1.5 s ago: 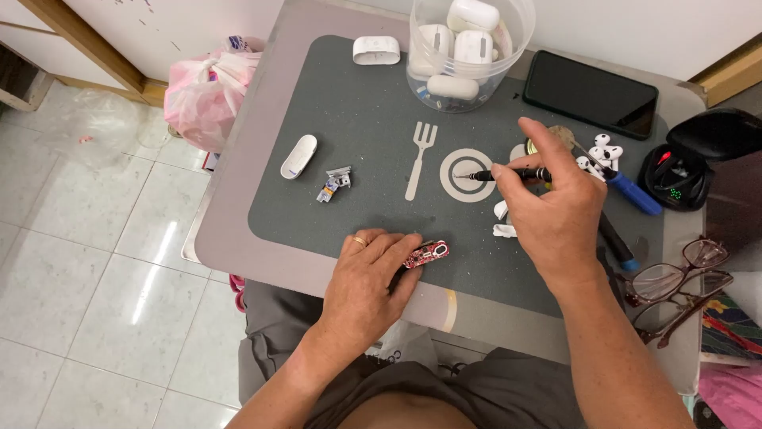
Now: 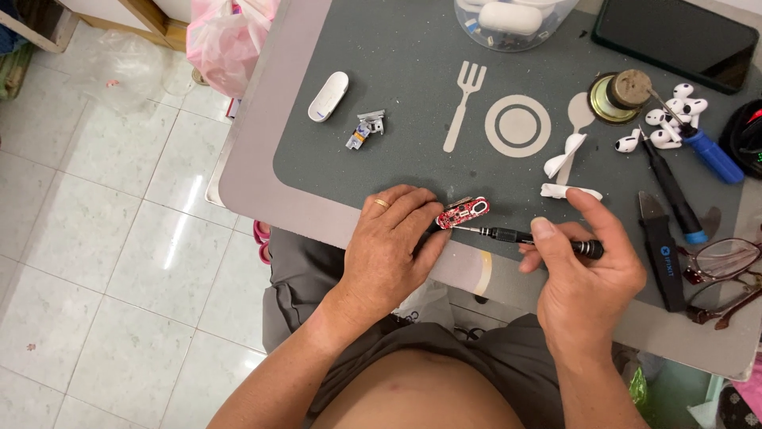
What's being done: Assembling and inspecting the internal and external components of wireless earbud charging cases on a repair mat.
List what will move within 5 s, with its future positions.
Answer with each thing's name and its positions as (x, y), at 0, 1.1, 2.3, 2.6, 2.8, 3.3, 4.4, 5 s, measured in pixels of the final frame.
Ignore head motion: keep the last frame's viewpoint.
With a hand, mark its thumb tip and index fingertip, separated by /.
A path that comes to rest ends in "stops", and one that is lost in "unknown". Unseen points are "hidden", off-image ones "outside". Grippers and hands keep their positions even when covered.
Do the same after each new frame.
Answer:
right hand: (539, 221)/(567, 193) (532, 225)/(563, 198) (539, 231)/(579, 207) (535, 230)/(574, 204) (529, 227)/(570, 204) (528, 229)/(569, 207) (537, 228)/(574, 207) (535, 224)/(566, 205)

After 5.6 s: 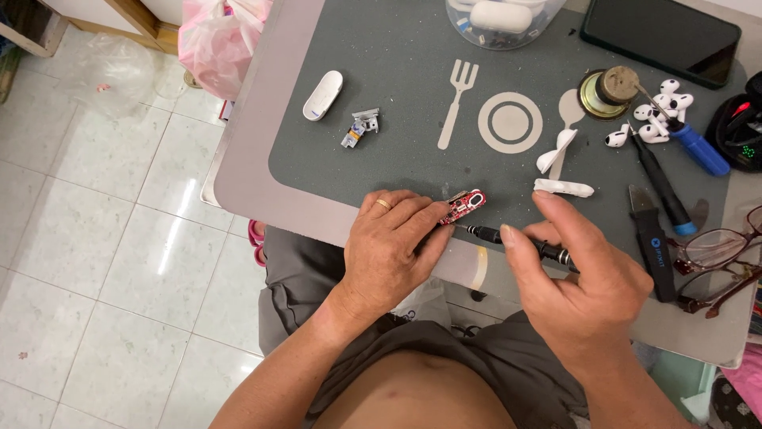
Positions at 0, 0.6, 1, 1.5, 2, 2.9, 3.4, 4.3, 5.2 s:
black precision screwdriver: (522, 242) (505, 240) (498, 235) (464, 226) (458, 221) hidden hidden hidden hidden
red circuit board assembly: (462, 206) (465, 207) (464, 206) (455, 218) (452, 215) (450, 209) (455, 203) (439, 226) (438, 223)
left hand: (450, 220)/(446, 206) (451, 219)/(454, 205) (456, 216)/(455, 203) (449, 213)/(453, 205) (446, 212)/(449, 199) (445, 224)/(445, 208) (437, 215)/(428, 225) (435, 220)/(436, 213) (436, 218)/(440, 206)
right hand: (517, 219)/(546, 199) (492, 224)/(500, 201) (487, 226)/(486, 194) (446, 231)/(444, 190) (444, 220)/(437, 186) (434, 232)/(397, 232) (459, 225)/(411, 214) (427, 236)/(415, 203) (440, 228)/(397, 189)

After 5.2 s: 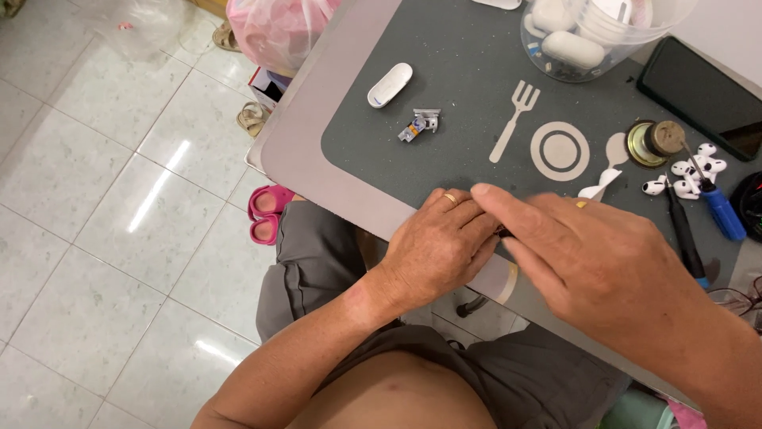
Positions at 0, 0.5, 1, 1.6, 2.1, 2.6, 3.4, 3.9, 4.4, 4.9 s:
black precision screwdriver: hidden hidden hidden hidden (665, 309) (609, 275) (630, 282) stops
red circuit board assembly: (502, 230) hidden hidden (513, 222) (503, 222) (490, 199) stops
white contoured lid insert: (600, 184) (600, 184) (600, 184) (600, 184) (600, 184) (600, 184) (604, 202) (579, 265) (567, 255) (575, 251)
left hand: (492, 225)/(500, 215) (487, 226)/(488, 223) (486, 227)/(488, 222) (494, 230)/(504, 219) (500, 230)/(525, 196) (514, 208)/(534, 194) (606, 215)/(623, 186) (582, 272)/(600, 277) (437, 135)/(435, 103) (422, 130)/(432, 108)
right hand: (511, 235)/(486, 188) (506, 218)/(483, 195) (506, 224)/(482, 208) (528, 260)/(492, 247) (685, 330)/(674, 310) (636, 311)/(614, 295) (640, 284)/(653, 271) (558, 275)/(561, 247) (567, 267)/(573, 250) (574, 267)/(567, 243)

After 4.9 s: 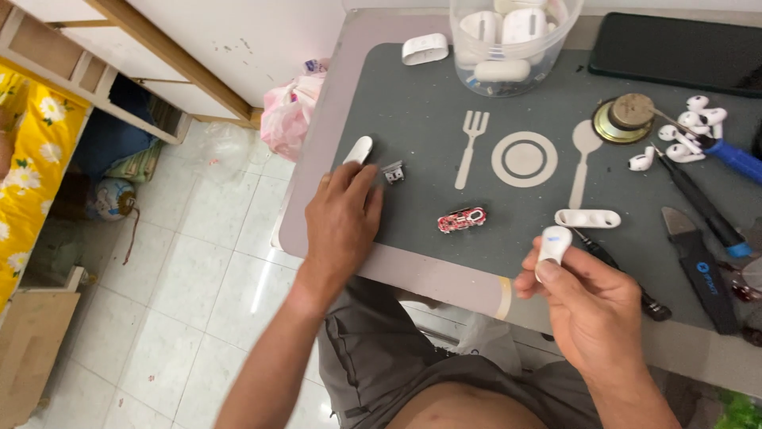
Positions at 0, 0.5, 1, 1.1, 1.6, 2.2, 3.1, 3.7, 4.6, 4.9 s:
white contoured lid insert: (551, 251) (545, 245) (522, 260) (524, 270) (578, 262) (591, 280) (574, 204) (542, 219) (537, 201) (537, 201)
white oval lid shell: (357, 153) (357, 153) (357, 153) (357, 153) (357, 153) (357, 153) (483, 231) (615, 261) (584, 266) (582, 266)
silver metal hinge: (394, 173) (424, 200) (462, 234) (468, 236) (514, 239) (516, 229) (516, 229) (538, 233) (582, 240) (576, 247)
left hand: (375, 187)/(374, 169) (411, 169)/(412, 177) (469, 253)/(468, 220) (474, 257)/(477, 220) (507, 254)/(510, 225) (370, 304)/(377, 269) (490, 241)/(500, 214) (565, 242)/(559, 198) (575, 251)/(578, 228) (567, 255)/(575, 229)
right hand: (544, 269)/(536, 247) (549, 258)/(544, 243) (533, 278)/(529, 248) (536, 287)/(534, 263) (582, 281)/(579, 255) (609, 289)/(595, 271) (593, 183)/(582, 168) (638, 266)/(638, 249) (637, 275)/(606, 254) (630, 271)/(598, 250)

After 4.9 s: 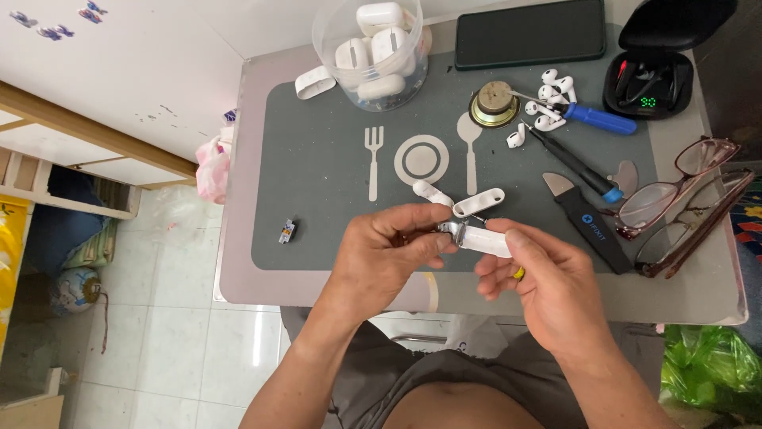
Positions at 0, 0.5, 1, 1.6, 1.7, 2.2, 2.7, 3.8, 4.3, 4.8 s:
white oval lid shell: (488, 242) (467, 254) (466, 258) (459, 259) (460, 257) (474, 255) (473, 249) (473, 269) (471, 262) (467, 266)
silver metal hinge: (450, 230) (455, 242) (449, 237) (453, 246) (459, 242) (481, 248) (480, 242) (477, 266) (467, 258) (468, 258)
left hand: (446, 239)/(450, 214) (448, 240)/(460, 214) (439, 236)/(457, 219) (448, 248)/(472, 242) (453, 241)/(476, 244) (476, 251)/(495, 244) (468, 245)/(473, 228) (464, 264)/(471, 253) (462, 260)/(466, 245) (459, 252)/(461, 258)
right hand: (512, 237)/(488, 225) (486, 237)/(462, 241) (484, 243)/(468, 236) (477, 246)/(462, 239) (478, 245)/(462, 240) (491, 242)/(469, 233) (494, 240)/(469, 231) (495, 262)/(474, 250) (469, 272)/(468, 243) (475, 269)/(472, 239)

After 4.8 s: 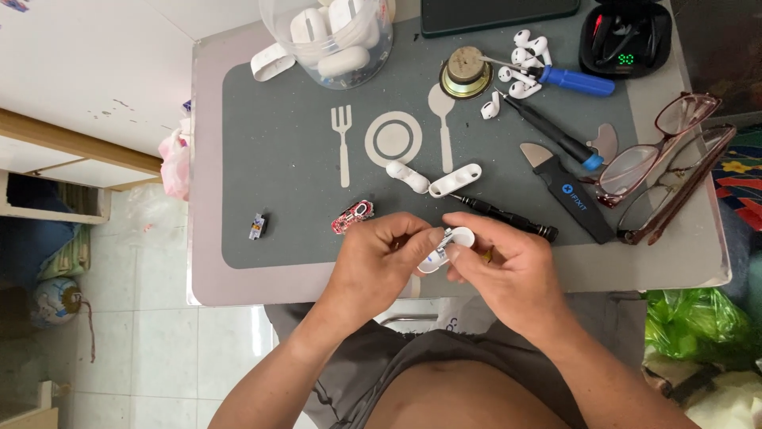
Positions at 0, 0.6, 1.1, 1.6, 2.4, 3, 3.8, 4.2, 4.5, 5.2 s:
white oval lid shell: (446, 249) (444, 251) (441, 254) (445, 244) (448, 234) (451, 226) (459, 230) (461, 226) (466, 226) (467, 227)
silver metal hinge: (445, 241) (444, 244) (445, 245) (444, 237) (436, 231) (439, 227) (442, 238) (443, 233) (445, 232) (459, 234)
left hand: (435, 235)/(438, 241) (433, 237)/(433, 250) (438, 250)/(445, 242) (442, 245)/(436, 226) (432, 239)/(434, 218) (437, 237)/(426, 203) (428, 226)/(436, 227) (435, 244)/(435, 230) (433, 237)/(422, 267) (450, 250)/(435, 264)
right hand: (455, 251)/(449, 220) (458, 252)/(450, 218) (456, 255)/(445, 220) (460, 253)/(465, 211) (455, 249)/(460, 205) (458, 247)/(462, 201) (469, 247)/(470, 200) (473, 240)/(475, 195) (476, 242)/(481, 196) (475, 246)/(479, 200)

